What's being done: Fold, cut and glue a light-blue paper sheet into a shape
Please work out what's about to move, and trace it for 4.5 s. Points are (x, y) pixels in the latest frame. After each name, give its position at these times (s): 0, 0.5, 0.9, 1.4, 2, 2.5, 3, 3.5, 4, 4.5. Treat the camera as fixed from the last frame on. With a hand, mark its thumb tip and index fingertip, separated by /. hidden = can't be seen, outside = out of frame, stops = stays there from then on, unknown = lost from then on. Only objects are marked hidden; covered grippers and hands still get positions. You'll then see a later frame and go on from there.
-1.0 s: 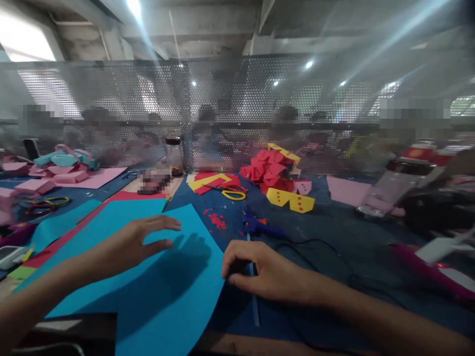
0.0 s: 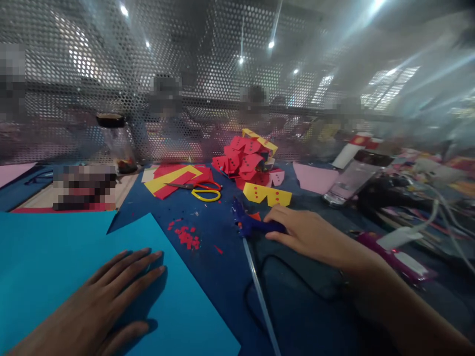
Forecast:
light-blue paper piece: (152, 302) (150, 328) (150, 330) (150, 333) (139, 349) outside (142, 312) (145, 293) (146, 283) (145, 280)
dark-blue hot glue gun: (249, 224) (260, 237) (257, 231) (258, 226) (259, 233) stops
left hand: (143, 325)/(163, 270) (153, 317)/(167, 270) (162, 310)/(170, 265) (166, 307)/(171, 264) (168, 302)/(169, 259) (138, 342)/(162, 314) (143, 318)/(122, 327) (142, 329)/(167, 313) (168, 354)/(189, 305) (171, 351)/(189, 291)
right hand: (266, 233)/(265, 227) (281, 243)/(276, 235) (275, 235)/(270, 227) (274, 230)/(269, 222) outside outside outside/(206, 327) (217, 310)/(228, 307) (221, 300)/(234, 300) (225, 293)/(242, 297)

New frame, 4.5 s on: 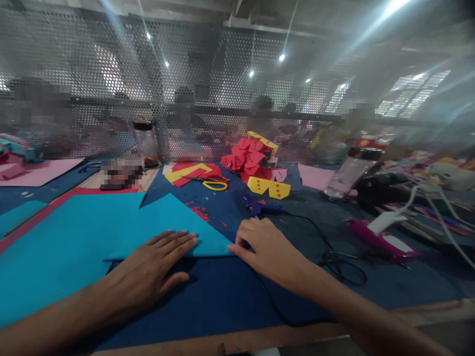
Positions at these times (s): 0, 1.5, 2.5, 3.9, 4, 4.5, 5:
right hand: (229, 245)/(242, 251) (251, 247)/(252, 256) (242, 250)/(250, 252) (246, 248)/(243, 250) stops

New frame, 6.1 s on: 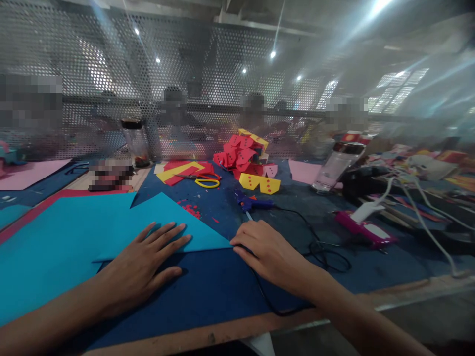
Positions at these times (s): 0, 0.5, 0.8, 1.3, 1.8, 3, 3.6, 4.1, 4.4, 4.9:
left hand: (180, 273)/(193, 238) (180, 274)/(193, 238) (180, 273)/(193, 238) (179, 274)/(193, 239) (179, 273)/(192, 240) (175, 280)/(193, 245) (178, 283)/(195, 243) (177, 284)/(191, 248) (175, 286)/(187, 257) (175, 285)/(187, 257)
right hand: (235, 249)/(231, 249) (239, 248)/(232, 249) (244, 248)/(232, 250) (243, 243)/(232, 243) (240, 246)/(232, 248) (243, 246)/(232, 251) (236, 247)/(225, 247) (202, 260)/(188, 257) (200, 261)/(188, 258) (200, 261)/(193, 259)

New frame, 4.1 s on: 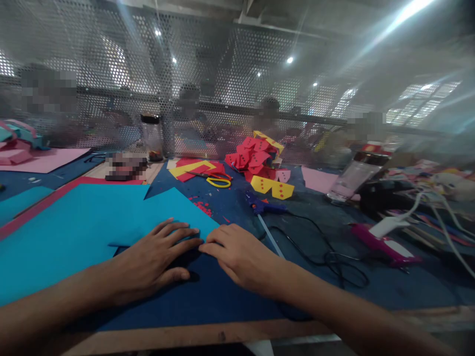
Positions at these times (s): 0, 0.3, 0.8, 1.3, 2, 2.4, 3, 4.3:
left hand: (190, 278)/(205, 244) (188, 280)/(199, 252) (188, 279)/(199, 253) (187, 279)/(197, 254) (193, 249)/(191, 254) (198, 243)/(197, 246) (187, 244)/(191, 238) (169, 242)/(164, 228)
right hand: (215, 257)/(201, 252) (213, 258)/(201, 254) (213, 258)/(205, 255) (223, 260)/(218, 259) (217, 246)/(219, 246) (221, 246)/(219, 245) (234, 247)/(229, 246) (249, 246)/(245, 246)

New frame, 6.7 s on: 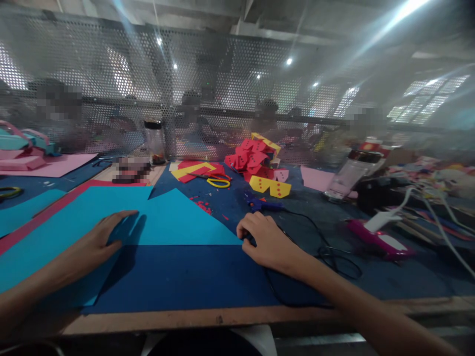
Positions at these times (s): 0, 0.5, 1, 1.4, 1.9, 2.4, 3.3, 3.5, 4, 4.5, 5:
light-blue paper piece: (179, 222) (179, 222) (179, 222) (179, 222) (176, 219) (176, 218) (179, 221) (178, 221) (181, 221) (174, 209) (186, 202)
left hand: (122, 235)/(135, 211) (120, 235)/(134, 212) (117, 239)/(134, 213) (124, 237)/(145, 217) (167, 246)/(175, 251) (190, 238)/(184, 239) (138, 224)/(136, 209) (137, 223)/(133, 205) (137, 222)/(134, 205) (126, 198)/(124, 189) (143, 178)/(142, 170)
right hand: (250, 240)/(243, 240) (250, 240)/(243, 240) (243, 235)/(242, 239) (247, 237)/(241, 239) (203, 240)/(204, 241) (203, 243)/(205, 241) (220, 239)/(220, 231) (219, 239)/(221, 233) (221, 240)/(221, 236) (221, 236)/(220, 230) (210, 202)/(210, 192)

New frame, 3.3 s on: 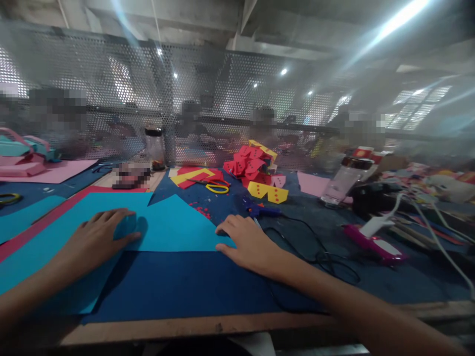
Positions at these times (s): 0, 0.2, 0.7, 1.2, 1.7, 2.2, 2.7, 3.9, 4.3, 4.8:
light-blue paper piece: (178, 227) (177, 227) (181, 227) (173, 216) (186, 208) (206, 205) (210, 227) (205, 215) (195, 153) (194, 280)
left hand: (138, 230)/(135, 215) (137, 229)/(132, 211) (137, 229)/(134, 211) (127, 205)/(125, 195) (144, 186)/(143, 177) (164, 195)/(166, 197) (175, 208)/(173, 205) (165, 206)/(152, 212) (150, 169)/(143, 166) (146, 270)/(156, 265)
right hand: (219, 245)/(219, 237) (218, 246)/(220, 239) (220, 246)/(220, 242) (220, 243)/(219, 236) (209, 209)/(209, 198) (223, 202)/(226, 206) (225, 199)/(233, 207) (223, 202)/(238, 210) (234, 164)/(238, 170) (247, 256)/(232, 261)

